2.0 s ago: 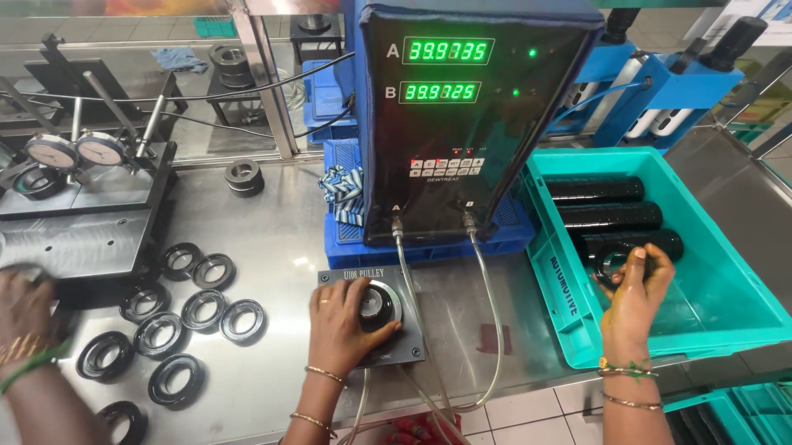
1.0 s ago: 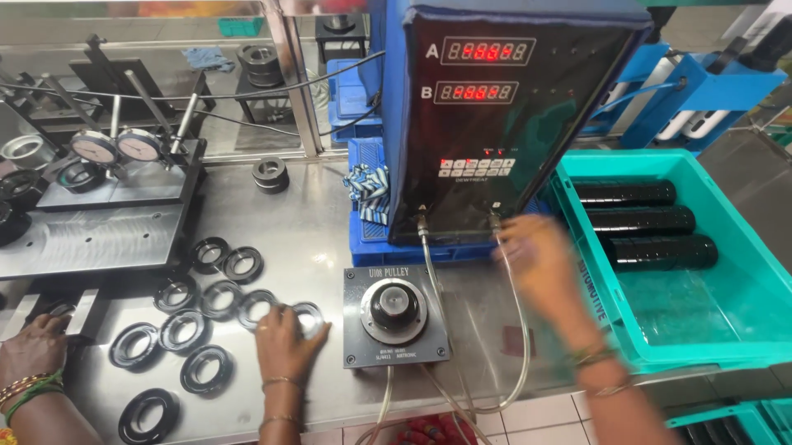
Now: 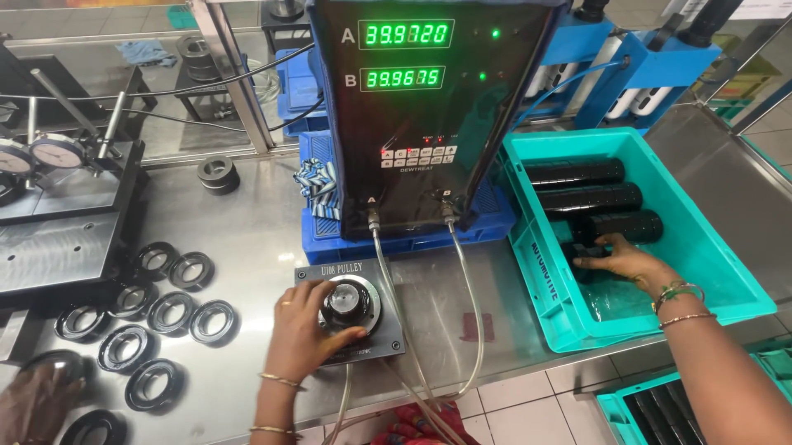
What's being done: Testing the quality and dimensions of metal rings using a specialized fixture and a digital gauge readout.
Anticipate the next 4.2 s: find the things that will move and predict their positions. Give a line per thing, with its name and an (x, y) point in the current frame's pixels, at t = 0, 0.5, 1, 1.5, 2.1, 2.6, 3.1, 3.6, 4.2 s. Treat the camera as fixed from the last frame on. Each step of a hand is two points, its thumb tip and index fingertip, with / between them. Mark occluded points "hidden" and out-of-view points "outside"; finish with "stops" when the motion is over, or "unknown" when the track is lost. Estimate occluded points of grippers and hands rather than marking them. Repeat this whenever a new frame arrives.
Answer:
black metal ring: (346, 304) (336, 300) (236, 375) (163, 394) stops
black metal ring: (589, 257) (590, 248) (366, 282) (321, 303) (346, 307) (348, 303) (349, 310) stops
black metal ring: hidden (605, 252) (385, 278) (486, 263) (593, 247) (595, 267) stops
black metal ring: hidden (620, 255) hidden hidden (606, 250) (607, 270) (601, 270) stops
left hand: (363, 329)/(332, 285) (358, 313)/(328, 299) (268, 371)/(236, 364) (296, 320)/(281, 313) (377, 314)/(351, 272) (372, 302)/(346, 271) (378, 308)/(347, 281) (370, 331)/(356, 287) (372, 325)/(334, 278)
right hand: (576, 263)/(598, 239) (609, 242)/(614, 228) (368, 304)/(381, 265) (334, 337)/(300, 326) (589, 243)/(613, 242) (601, 253)/(621, 252) (591, 252)/(608, 250) (587, 256)/(604, 253) (586, 257)/(603, 253)

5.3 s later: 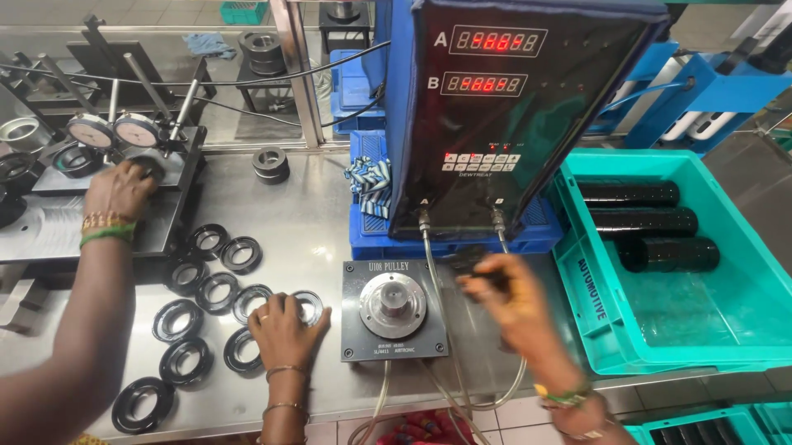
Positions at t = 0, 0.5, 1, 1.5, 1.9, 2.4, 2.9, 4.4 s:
black metal ring: (303, 308) (277, 306) stops
black metal ring: (473, 266) (381, 289) (399, 303) (403, 297) (408, 302) (405, 300) (357, 277) (242, 310)
black metal ring: (488, 276) (447, 282) (406, 288) (643, 259) (656, 286) (656, 286) (413, 291) (410, 296)
left hand: (329, 313)/(298, 311) (303, 294)/(288, 298) (378, 286)/(374, 276) (421, 316)/(400, 274) (419, 324)/(401, 278) (421, 323)/(400, 276) (384, 291)/(346, 297) (426, 320)/(398, 273)
right hand: (477, 285)/(485, 270) (379, 324)/(359, 305) (399, 323)/(389, 300) (624, 258)/(648, 241) (645, 277)/(673, 264) (663, 270)/(673, 272) (405, 308)/(420, 290) (645, 291)/(666, 268)

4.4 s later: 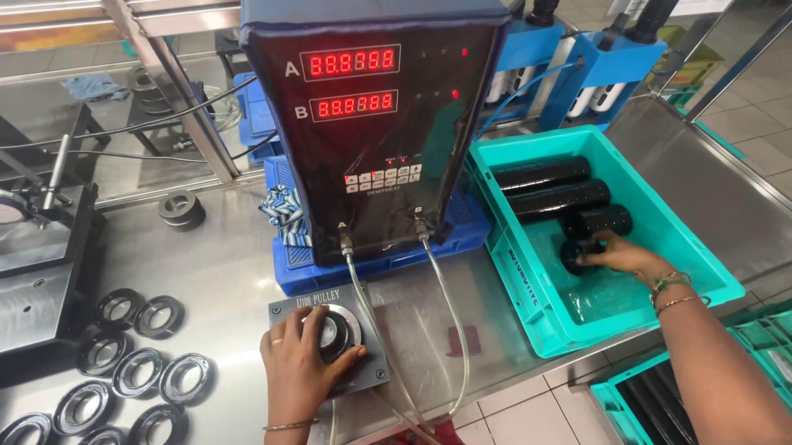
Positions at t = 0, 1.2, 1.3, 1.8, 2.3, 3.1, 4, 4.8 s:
black metal ring: (329, 334) (223, 368) (212, 362) (166, 349) stops
black metal ring: (575, 256) (290, 351) (287, 352) (307, 346) (306, 355) (221, 395) (110, 433) (110, 433)
black metal ring: (590, 255) (319, 331) (316, 331) (588, 258) (591, 269) (316, 344) (325, 337) (301, 327)
black metal ring: hidden hidden hidden hidden hidden hidden (597, 245) (609, 260)
black metal ring: hidden hidden hidden hidden hidden hidden (608, 239) (625, 259)
left hand: (362, 348)/(323, 305) (258, 364)/(220, 350) (246, 357)/(207, 346) (370, 350)/(328, 294) (346, 373)/(307, 318) (260, 383)/(224, 384) (362, 356)/(319, 314) (327, 336)/(290, 343)
right hand: (578, 262)/(594, 235) (322, 365)/(289, 352) (323, 364)/(305, 339) (582, 241)/(599, 233) (596, 245)/(608, 246) (308, 373)/(308, 349) (594, 253)/(616, 219) (605, 256)/(622, 239)

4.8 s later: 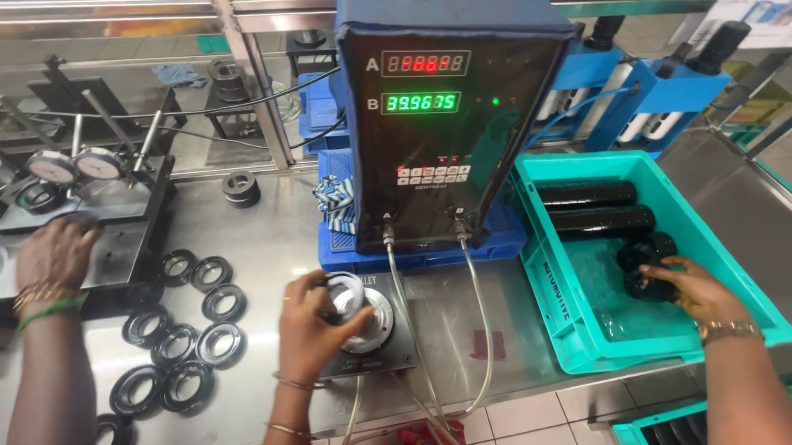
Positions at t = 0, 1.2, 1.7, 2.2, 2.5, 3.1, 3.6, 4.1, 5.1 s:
black metal ring: (343, 297) (210, 333) stops
black metal ring: (643, 283) (354, 313) (357, 318) (363, 318) (348, 299) (273, 327) (247, 305) stops
black metal ring: (660, 286) (383, 311) (647, 298) (630, 294) (446, 294) (356, 306) (356, 306) (365, 301) (321, 286)
black metal ring: (636, 257) (636, 257) (636, 257) (636, 257) (636, 257) (636, 257) (637, 258) (627, 264) (429, 284)
black metal ring: hidden hidden hidden hidden hidden hidden hidden (635, 250) (436, 277)
black metal ring: hidden hidden hidden hidden hidden hidden hidden (643, 241) (447, 272)
left hand: (362, 311)/(328, 312) (358, 316)/(337, 296) (363, 353)/(351, 301) (391, 338)/(362, 290) (370, 315)/(336, 305) (250, 310)/(229, 307) (293, 299)/(275, 295) (388, 319)/(367, 292) (351, 309)/(314, 310)
right hand: (639, 279)/(659, 265) (378, 323)/(375, 300) (648, 281)/(668, 277) (634, 281)/(649, 288) (431, 297)/(449, 286) (441, 270)/(450, 255) (629, 263)/(656, 231) (619, 249)/(645, 231) (426, 291)/(433, 262)

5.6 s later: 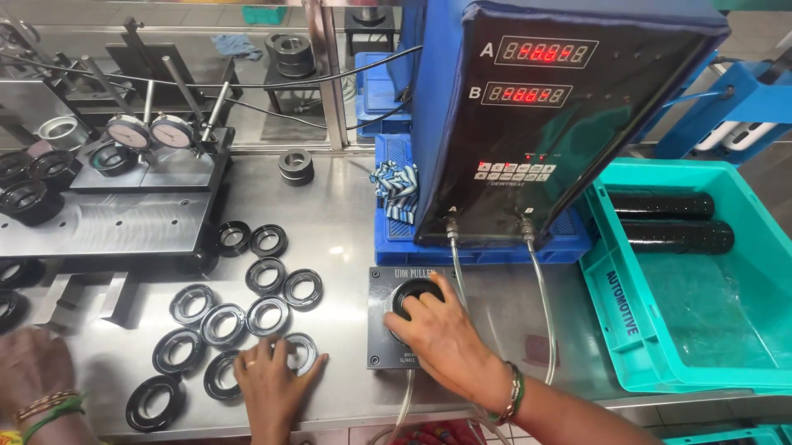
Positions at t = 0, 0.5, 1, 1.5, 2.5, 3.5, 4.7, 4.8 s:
black metal ring: (297, 355) (271, 350) (241, 345) stops
black metal ring: (416, 300) (421, 308) (422, 303) (426, 304) (289, 317) (310, 312) stops
black metal ring: (571, 278) (623, 271) (716, 309) (551, 284) (419, 302) (424, 311) (432, 311) (433, 308)
black metal ring: (585, 277) (639, 273) (734, 313) (565, 287) hidden (713, 307) (490, 285) (502, 279)
left hand: (323, 359)/(291, 359) (301, 324)/(276, 319) (437, 338)/(416, 281) (448, 324)/(422, 295) (320, 312)/(292, 305) (439, 344)/(410, 288) (449, 317)/(421, 284) (460, 334)/(435, 286)
right hand: (416, 331)/(390, 322) (630, 274)/(645, 259) (722, 300)/(750, 302) (543, 293)/(555, 275) (420, 332)/(410, 318) (712, 295)/(732, 287) (471, 280)/(492, 286) (483, 275)/(502, 282)

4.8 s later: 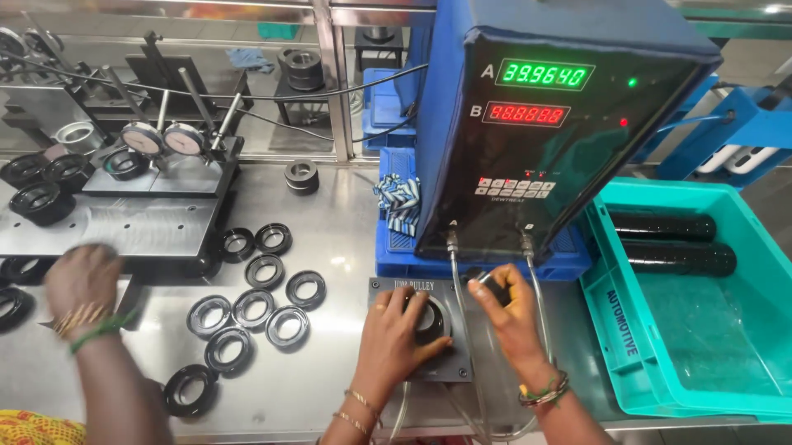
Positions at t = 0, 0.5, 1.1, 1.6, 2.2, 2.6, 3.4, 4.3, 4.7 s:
black metal ring: (422, 316) (388, 286) (324, 339) (292, 316) stops
black metal ring: (491, 289) (449, 299) (415, 314) (417, 317) (423, 311) (403, 293) (311, 324) (291, 323) (291, 323)
black metal ring: hidden hidden hidden hidden (633, 268) (571, 266) (417, 306) stops
black metal ring: hidden hidden hidden hidden (645, 272) (598, 262) (426, 297) (687, 309) (546, 278)
left hand: (449, 343)/(425, 295) (421, 293)/(392, 262) (344, 347)/(318, 323) (394, 311)/(378, 294) (443, 333)/(412, 287) (423, 312)/(389, 312) (337, 331)/(308, 309) (427, 353)/(407, 288) (442, 334)/(418, 293)
right hand: (472, 286)/(491, 293) (436, 304)/(458, 302) (502, 278)/(508, 268) (608, 264)/(602, 237) (622, 262)/(618, 254) (590, 268)/(601, 243) (409, 332)/(404, 316) (691, 297)/(712, 293) (548, 287)/(560, 265)

